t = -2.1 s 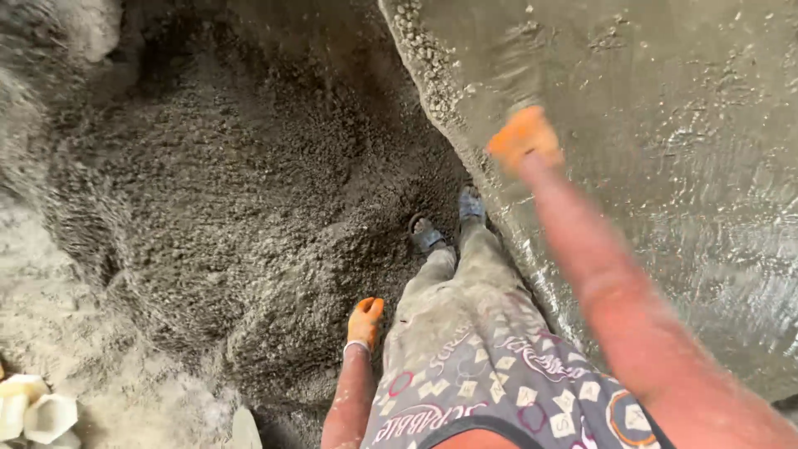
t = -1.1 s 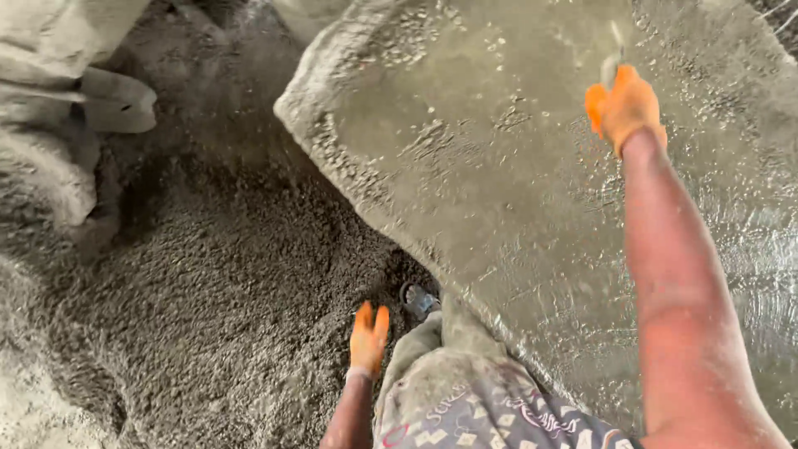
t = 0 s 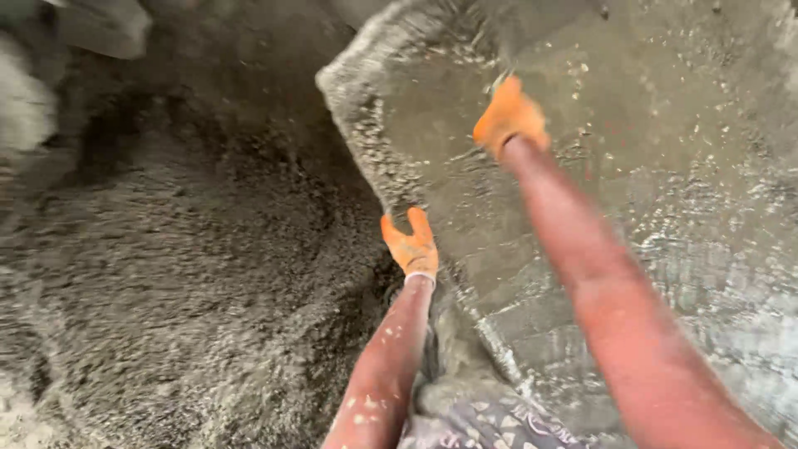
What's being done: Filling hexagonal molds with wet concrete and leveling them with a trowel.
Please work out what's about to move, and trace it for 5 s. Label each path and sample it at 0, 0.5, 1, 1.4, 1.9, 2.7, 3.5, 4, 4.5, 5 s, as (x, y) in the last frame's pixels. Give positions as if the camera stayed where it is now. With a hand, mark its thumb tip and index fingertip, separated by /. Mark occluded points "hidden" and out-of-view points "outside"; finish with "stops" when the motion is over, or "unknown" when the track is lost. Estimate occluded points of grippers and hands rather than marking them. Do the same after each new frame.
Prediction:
metal trowel: (504, 56) (308, 299) (336, 311) (357, 319) (722, 112) (504, 275) (414, 333) (792, 182) (414, 340) outside
left hand: (413, 212)/(395, 206) (416, 361)/(401, 345) (387, 407)/(376, 398) (406, 385)/(392, 369) (389, 385)/(378, 374) (378, 388)/(364, 375) (384, 382)/(374, 370) (393, 371)/(377, 356) (418, 364)/(408, 348) (412, 356)/(398, 343)
right hand: (486, 115)/(502, 94) (368, 349)/(368, 330) (671, 117)/(669, 123) (429, 322)/(432, 315) (657, 175)/(692, 161) (491, 319)/(495, 321) (447, 390)/(452, 366) (762, 208)/(766, 203) (459, 383)/(454, 369) (759, 265)/(768, 269)

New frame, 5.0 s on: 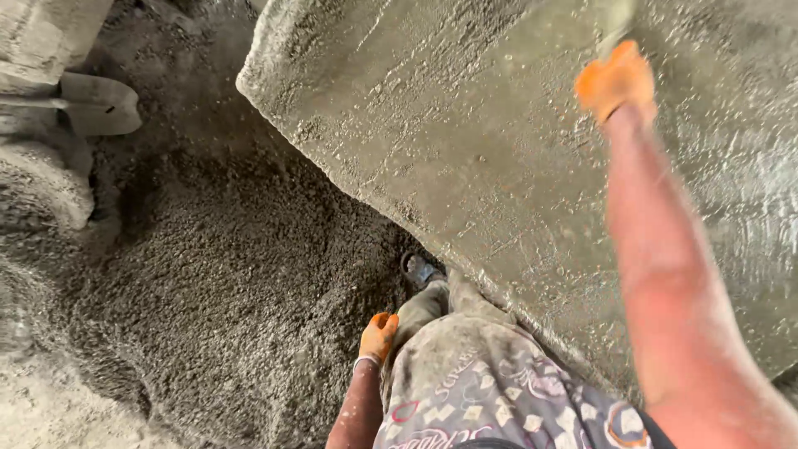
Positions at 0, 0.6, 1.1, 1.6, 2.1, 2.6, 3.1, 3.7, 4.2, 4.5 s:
metal trowel: (617, 25) (302, 307) (511, 214) (566, 286) (571, 269) (636, 302) (763, 287) stops
left hand: (395, 317)/(388, 314) (372, 312)/(369, 315) (395, 325)/(388, 325) (456, 263)/(446, 256) (504, 277)/(498, 264) (544, 283)/(540, 272) (586, 282)/(578, 271) outside outside outside
right hand: (586, 74)/(604, 71) (352, 343)/(347, 330) (546, 296)/(546, 300) (613, 347)/(603, 347) (637, 344)/(623, 344) (744, 374)/(723, 367) (668, 394)/(648, 399) outside outside outside

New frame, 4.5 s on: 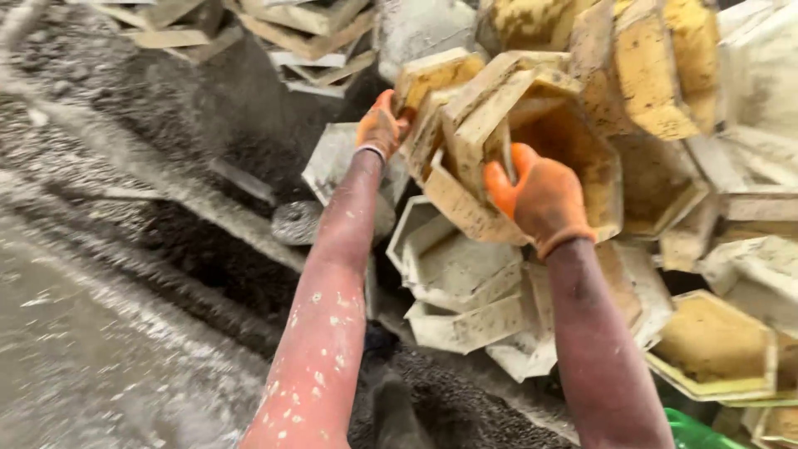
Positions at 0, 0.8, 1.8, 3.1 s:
stack of yellow hexagonal molds: (505, 140) (415, 214) outside outside
left hand: (406, 115)/(393, 92) (371, 180)/(336, 150) outside outside
right hand: (490, 165)/(504, 162) (491, 231)/(494, 210) outside outside/(245, 428)

